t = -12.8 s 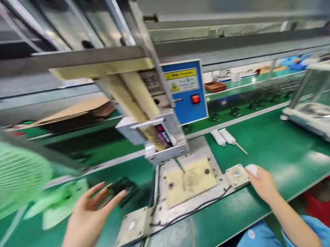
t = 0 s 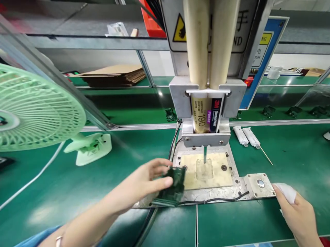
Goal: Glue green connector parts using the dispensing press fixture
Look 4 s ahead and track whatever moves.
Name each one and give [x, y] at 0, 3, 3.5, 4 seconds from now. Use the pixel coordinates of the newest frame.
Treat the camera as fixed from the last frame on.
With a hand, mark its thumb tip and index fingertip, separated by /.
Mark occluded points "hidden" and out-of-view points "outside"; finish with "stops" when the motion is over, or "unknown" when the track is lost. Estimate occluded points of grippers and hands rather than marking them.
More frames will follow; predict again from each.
green plastic connector part: [171, 186] [205, 168] stops
white wiping cloth: [286, 193] [268, 176] [257, 161] [248, 148]
right hand: [274, 188]/[273, 189] [257, 173]/[257, 168] unknown

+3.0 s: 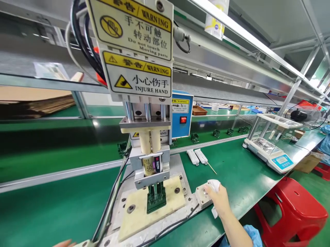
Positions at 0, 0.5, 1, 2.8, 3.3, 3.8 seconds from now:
green plastic connector part: [156, 197] [156, 197] [156, 197] [155, 195] [144, 222] outside
white wiping cloth: [213, 187] [205, 177] [198, 168] [199, 168] [197, 200] outside

